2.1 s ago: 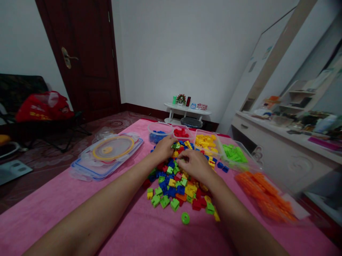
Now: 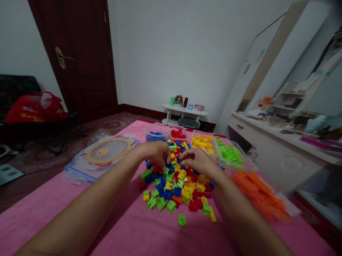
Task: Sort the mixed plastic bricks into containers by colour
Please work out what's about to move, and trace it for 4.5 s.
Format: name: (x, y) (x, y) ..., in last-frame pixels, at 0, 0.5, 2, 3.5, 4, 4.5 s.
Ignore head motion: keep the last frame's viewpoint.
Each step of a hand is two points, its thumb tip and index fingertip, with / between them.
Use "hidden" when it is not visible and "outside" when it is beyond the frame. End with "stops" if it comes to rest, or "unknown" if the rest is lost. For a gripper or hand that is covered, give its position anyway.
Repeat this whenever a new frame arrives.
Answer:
handful of green bricks: hidden hidden hidden (174, 157) (175, 140) (168, 149)
left hand: (164, 169)/(169, 166) (165, 174)/(169, 170) (171, 133)/(170, 137) (171, 162)/(173, 156) (167, 133)/(171, 135) (167, 133)/(172, 135)
right hand: (183, 161)/(180, 159) (190, 174)/(187, 161) (174, 172)/(172, 167) (194, 155)/(188, 151) (192, 149)/(189, 147) (186, 150)/(186, 153)

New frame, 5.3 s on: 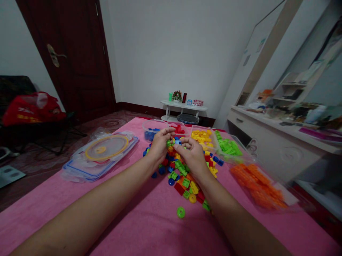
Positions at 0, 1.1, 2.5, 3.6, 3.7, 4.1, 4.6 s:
handful of green bricks: (179, 145) (231, 140) hidden hidden hidden hidden hidden
handful of yellow bricks: hidden hidden hidden (205, 160) (205, 149) (194, 144) (186, 145)
left hand: (173, 136)/(175, 130) (218, 217)/(227, 197) (170, 149)/(175, 143) (173, 155)/(180, 157) (176, 156)/(181, 156) (176, 158)/(180, 159) (179, 143)/(184, 142)
right hand: (175, 146)/(179, 144) (229, 128)/(231, 130) (215, 171)/(211, 161) (204, 164)/(206, 164) (201, 153)/(205, 154) (192, 138)/(193, 140) (187, 139)/(185, 140)

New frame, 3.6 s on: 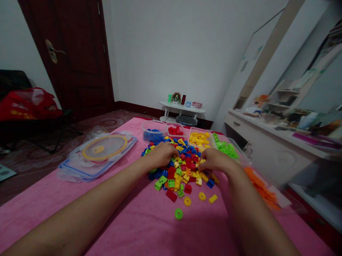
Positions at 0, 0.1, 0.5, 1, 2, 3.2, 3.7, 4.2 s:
handful of yellow bricks: (203, 161) (203, 151) (193, 146) (185, 147) hidden (188, 150) (184, 153) (204, 133)
left hand: (171, 156)/(179, 158) (174, 157)/(180, 158) (174, 160)/(178, 161) (178, 144)/(183, 144) (172, 154)/(175, 152) (184, 144)/(182, 141) (184, 144)/(183, 146) (174, 144)/(176, 143)
right hand: (202, 165)/(204, 165) (199, 155)/(203, 156) (191, 140)/(192, 142) (186, 140)/(184, 141) (196, 151)/(196, 150) (189, 143)/(195, 151) (182, 145)/(183, 146) (205, 121)/(208, 122)

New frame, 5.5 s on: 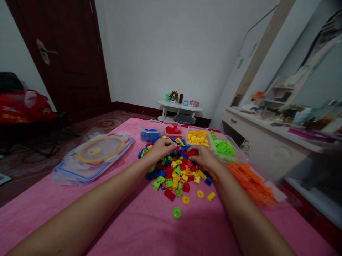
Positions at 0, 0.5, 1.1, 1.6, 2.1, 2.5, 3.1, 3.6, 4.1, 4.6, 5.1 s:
handful of red bricks: (192, 153) (179, 149) (171, 129) hidden hidden hidden hidden hidden hidden hidden hidden
handful of blue bricks: hidden hidden hidden hidden hidden hidden hidden (172, 147) (172, 152) (150, 127) hidden
left hand: (177, 145)/(177, 149) (180, 149)/(185, 144) (161, 129)/(165, 127) (172, 146)/(176, 145) (168, 150)/(176, 148) (169, 148)/(172, 147) (173, 155)/(174, 153) (170, 148)/(175, 145) (176, 143)/(178, 144) (160, 114)/(159, 113) (174, 148)/(177, 139)
right hand: (190, 157)/(188, 152) (181, 141)/(179, 143) (173, 124)/(176, 126) (183, 148)/(181, 147) (185, 160)/(181, 156) (190, 155)/(186, 157) (181, 158)/(180, 154) (183, 151)/(183, 150) (178, 141)/(179, 138) (190, 135)/(189, 135) (183, 148)/(182, 137)

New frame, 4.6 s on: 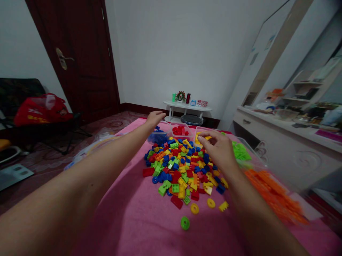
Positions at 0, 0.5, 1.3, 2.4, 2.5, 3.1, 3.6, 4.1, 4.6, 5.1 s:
handful of yellow bricks: hidden hidden (194, 147) (195, 159) (196, 157) (207, 136) hidden hidden hidden hidden
left hand: (166, 114)/(166, 114) (182, 150)/(184, 141) (171, 150)/(175, 149) (176, 153)/(183, 148) (176, 152)/(182, 148) (178, 153)/(181, 147) (179, 154)/(182, 148) (189, 159)/(192, 155) (176, 152)/(179, 152) (163, 170)/(176, 159)
right hand: (200, 137)/(198, 137) (191, 151)/(191, 139) (196, 149)/(196, 147) (194, 162)/(192, 159) (195, 162)/(194, 159) (204, 128)/(211, 116) (200, 152)/(201, 152) (200, 158)/(201, 154) (190, 159)/(183, 150) (190, 156)/(188, 149)

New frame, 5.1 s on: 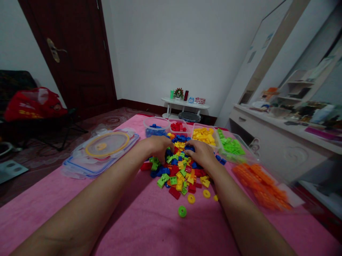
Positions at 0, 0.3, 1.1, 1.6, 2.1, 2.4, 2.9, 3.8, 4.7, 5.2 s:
handful of blue bricks: (169, 152) (172, 156) (182, 139) (183, 143) (167, 121) (155, 125) hidden hidden hidden hidden
handful of blue bricks: hidden hidden hidden hidden hidden hidden hidden (195, 145) (173, 135) (170, 133)
left hand: (162, 164)/(174, 154) (167, 163)/(176, 154) (184, 146)/(184, 137) (182, 131)/(188, 138) (172, 115)/(172, 116) (165, 112)/(163, 113) (197, 153)/(203, 151) (194, 145)/(192, 150) (175, 127)/(175, 130) (174, 125)/(174, 127)
right hand: (187, 151)/(185, 144) (185, 149)/(183, 144) (185, 142)/(185, 137) (183, 139)/(184, 133) (197, 128)/(195, 127) (209, 127)/(207, 126) (222, 159)/(216, 153) (199, 145)/(203, 145) (154, 247)/(162, 217) (159, 234)/(155, 217)

